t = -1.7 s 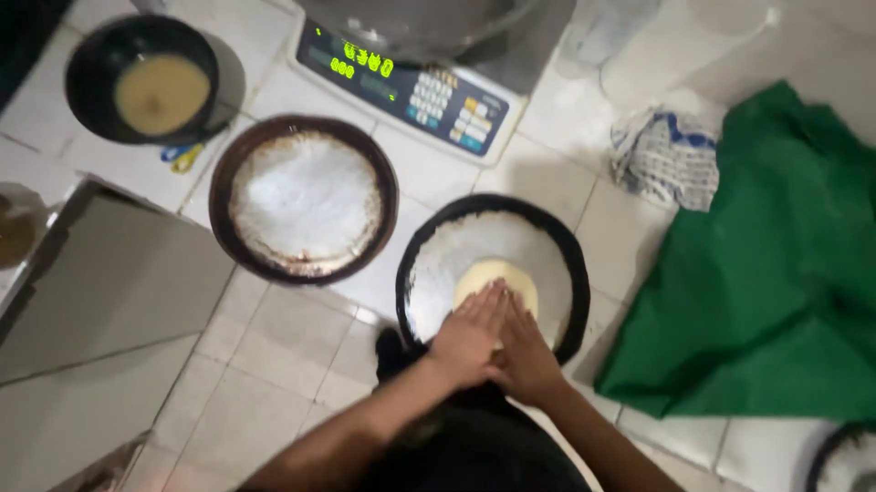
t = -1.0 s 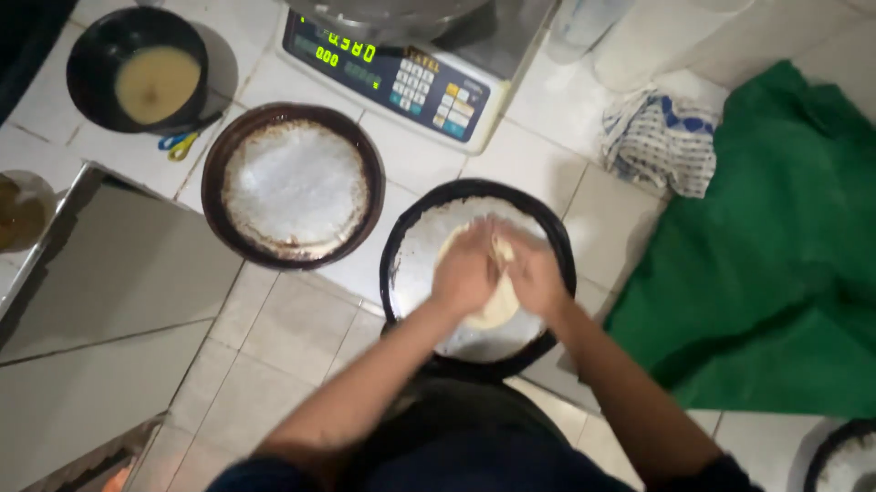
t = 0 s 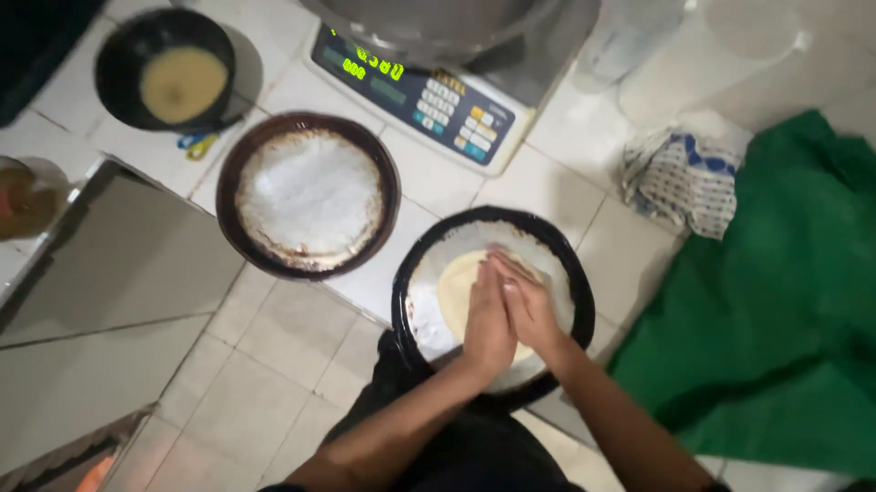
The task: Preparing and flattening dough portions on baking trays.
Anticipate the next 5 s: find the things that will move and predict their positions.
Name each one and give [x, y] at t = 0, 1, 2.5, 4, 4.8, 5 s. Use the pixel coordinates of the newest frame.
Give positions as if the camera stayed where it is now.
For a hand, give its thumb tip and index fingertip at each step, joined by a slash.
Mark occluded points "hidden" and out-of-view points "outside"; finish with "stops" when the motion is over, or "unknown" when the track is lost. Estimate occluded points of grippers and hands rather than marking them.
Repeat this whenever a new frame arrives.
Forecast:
black-rimmed round baking tray: [493, 306] [473, 288] [464, 272] [454, 275] [464, 293] [450, 278]
pale round dough portion: [490, 306] [475, 288] [469, 263] [459, 264] [475, 283] [466, 269]
left hand: [505, 297]/[503, 260] [484, 270]/[486, 246] [479, 289]/[460, 236] [469, 253]/[439, 197] [484, 278]/[464, 216] [462, 238]/[461, 208]
right hand: [511, 282]/[501, 252] [488, 269]/[493, 231] [457, 309]/[471, 238] [460, 263]/[444, 201] [469, 283]/[468, 220] [464, 255]/[470, 198]

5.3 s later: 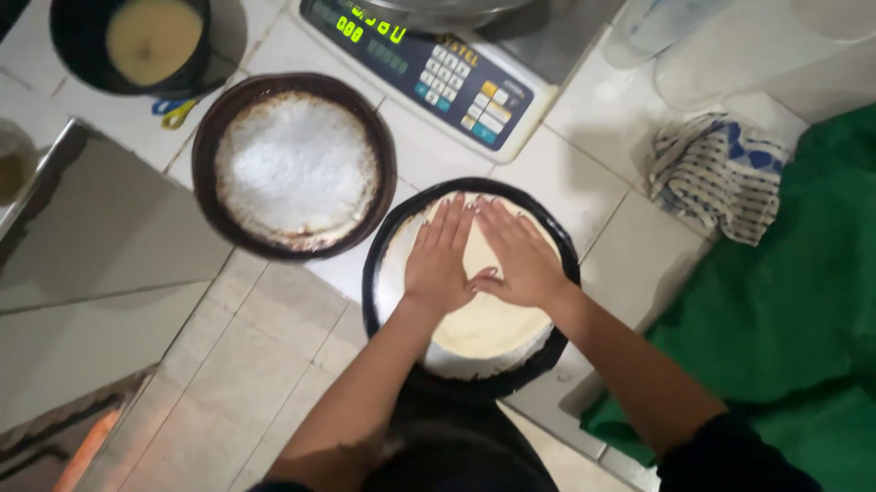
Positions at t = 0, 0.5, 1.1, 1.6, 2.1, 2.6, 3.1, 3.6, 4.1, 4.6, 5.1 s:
black-rimmed round baking tray: [471, 287] [483, 313] [466, 288] [487, 290] [485, 275] [503, 278] [491, 279] [501, 281] [489, 278] [489, 271] [496, 284]
pale round dough portion: [486, 277] [500, 307] [481, 292] [495, 302] [492, 286] [509, 290] [495, 287] [501, 287] [487, 282] [485, 273] [492, 283]
left hand: [492, 265]/[469, 200] [513, 292]/[519, 241] [493, 239]/[503, 223] [505, 260]/[516, 234] [489, 261]/[489, 230] [527, 257]/[522, 220] [508, 245]/[513, 220] [500, 245]/[497, 216] [482, 241]/[479, 207] [494, 248]/[476, 203] [504, 273]/[486, 215]
right hand: [475, 280]/[479, 209] [492, 313]/[514, 238] [482, 300]/[524, 234] [516, 278]/[534, 236] [500, 276]/[506, 224] [516, 265]/[531, 212] [508, 290]/[527, 221] [506, 267]/[515, 219] [499, 258]/[504, 205] [498, 261]/[498, 203] [498, 277]/[502, 218]

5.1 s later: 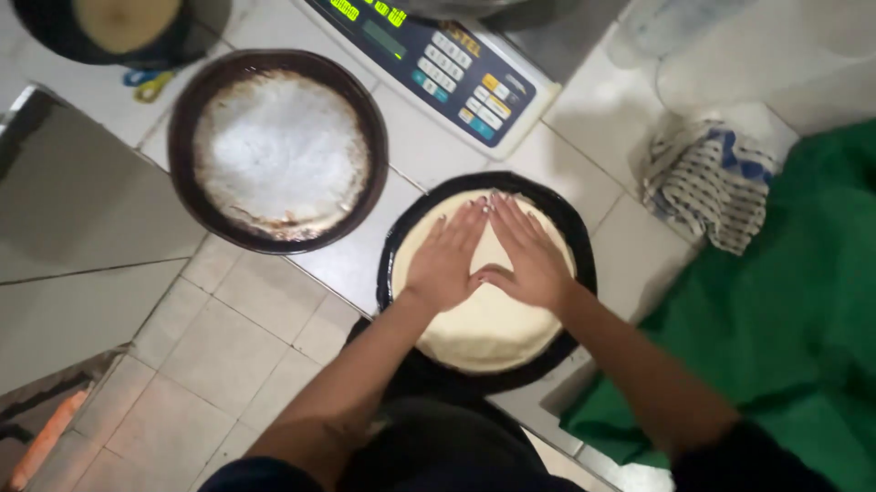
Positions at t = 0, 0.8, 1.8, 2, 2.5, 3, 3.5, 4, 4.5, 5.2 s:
black-rimmed round baking tray: [487, 282] [487, 288] [484, 296] [484, 308] [481, 302] [473, 312] [466, 294] [454, 297] [466, 275] [465, 300]
pale round dough portion: [483, 280] [485, 284] [487, 291] [487, 302] [486, 297] [481, 311] [473, 291] [462, 299] [471, 280] [463, 306]
left hand: [496, 272]/[486, 211] [490, 255]/[480, 200] [497, 228]/[506, 192] [500, 284]/[500, 226] [493, 282]/[491, 220] [496, 288]/[502, 231] [485, 262]/[490, 210] [483, 273]/[477, 214] [486, 271]/[485, 213] [483, 277]/[485, 235]
right hand: [489, 275]/[502, 216] [494, 270]/[494, 200] [501, 274]/[528, 218] [489, 283]/[508, 221] [489, 294]/[504, 228] [495, 279]/[519, 238] [478, 279]/[502, 210] [470, 290]/[485, 228] [474, 286]/[502, 209] [493, 287]/[505, 252]

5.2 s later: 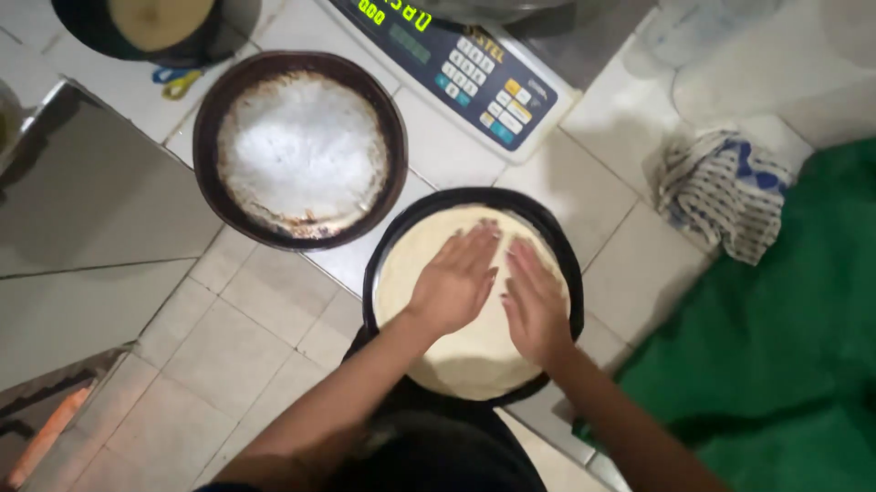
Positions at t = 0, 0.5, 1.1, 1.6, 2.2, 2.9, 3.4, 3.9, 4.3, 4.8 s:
black-rimmed round baking tray: [474, 297] [474, 288] [472, 260] [481, 284] [476, 286] [463, 290] [464, 274] [466, 280] [464, 274] [450, 276]
pale round dough portion: [472, 302] [468, 292] [469, 262] [478, 282] [471, 287] [459, 291] [460, 275] [464, 281] [463, 275] [450, 277]
left hand: [491, 273]/[493, 230] [471, 256]/[474, 216] [461, 218]/[472, 173] [469, 361]/[466, 296] [462, 320]/[465, 282] [468, 297]/[473, 242] [477, 258]/[487, 206] [472, 232]/[481, 194] [470, 258]/[474, 189] [480, 251]/[491, 192]
right hand: [501, 283]/[513, 247] [483, 268]/[496, 217] [487, 247]/[499, 184] [435, 388]/[477, 305] [442, 348]/[476, 279] [439, 303]/[480, 233] [462, 265]/[492, 210] [479, 256]/[499, 200] [473, 285]/[497, 209] [474, 255]/[498, 198]

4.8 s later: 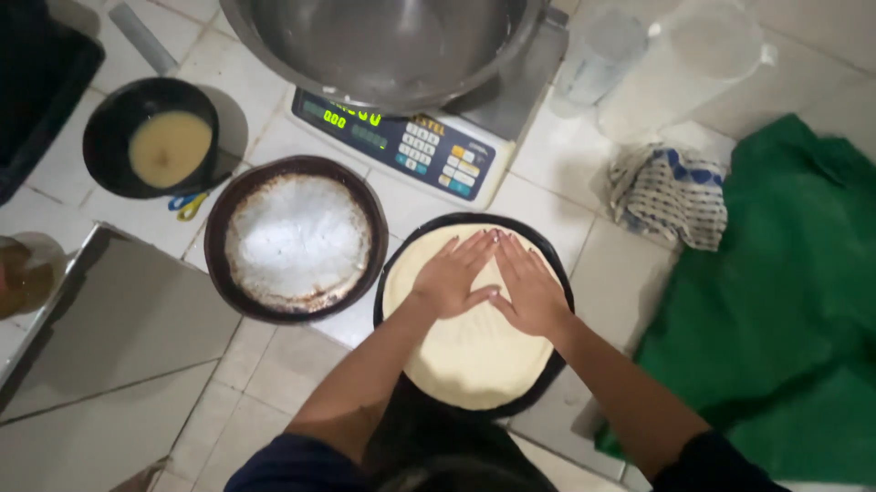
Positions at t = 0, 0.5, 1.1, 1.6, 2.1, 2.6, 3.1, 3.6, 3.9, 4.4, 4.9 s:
black-rimmed round baking tray: [474, 314] [490, 311] [492, 315] [497, 319] [490, 331] [492, 337] [498, 332] [501, 335] [502, 345] [500, 348] [521, 370]
pale round dough portion: [474, 316] [488, 312] [492, 316] [497, 319] [492, 334] [489, 339] [497, 332] [498, 334] [498, 345] [496, 347] [516, 370]
left hand: [494, 287]/[491, 236] [512, 303]/[521, 261] [525, 300]/[528, 251] [515, 271]/[512, 240] [522, 318]/[528, 269] [502, 317]/[510, 271] [499, 311]/[490, 266] [506, 318]/[510, 264] [499, 324]/[487, 277] [518, 333]/[518, 274] [518, 344]/[522, 298]
right hand: [490, 291]/[497, 238] [507, 305]/[523, 259] [510, 309]/[532, 254] [534, 269]/[532, 233] [503, 336]/[536, 276] [500, 319]/[516, 272] [499, 306]/[503, 262] [497, 332]/[522, 271] [512, 309]/[511, 274] [501, 349]/[524, 282] [517, 340]/[530, 297]

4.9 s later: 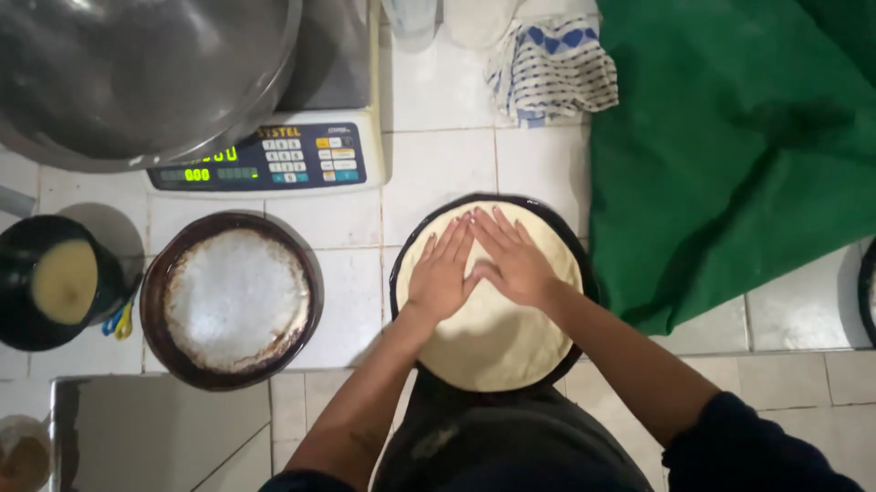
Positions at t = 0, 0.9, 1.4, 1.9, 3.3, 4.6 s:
black-rimmed round baking tray: [493, 295] [496, 292] [507, 277] [511, 276] [512, 258] [514, 239]
pale round dough portion: [489, 297] [491, 294] [504, 279] [506, 277] [509, 259] [512, 240]
left hand: [483, 271]/[469, 223] [500, 267]/[484, 215] [496, 339]/[458, 291] [496, 329]/[433, 286] [523, 235]/[499, 190] [506, 215]/[512, 167]
right hand: [478, 268]/[474, 221] [497, 276]/[514, 218] [526, 331]/[555, 283] [543, 331]/[590, 286] [539, 250]/[557, 200] [533, 221]/[534, 174]

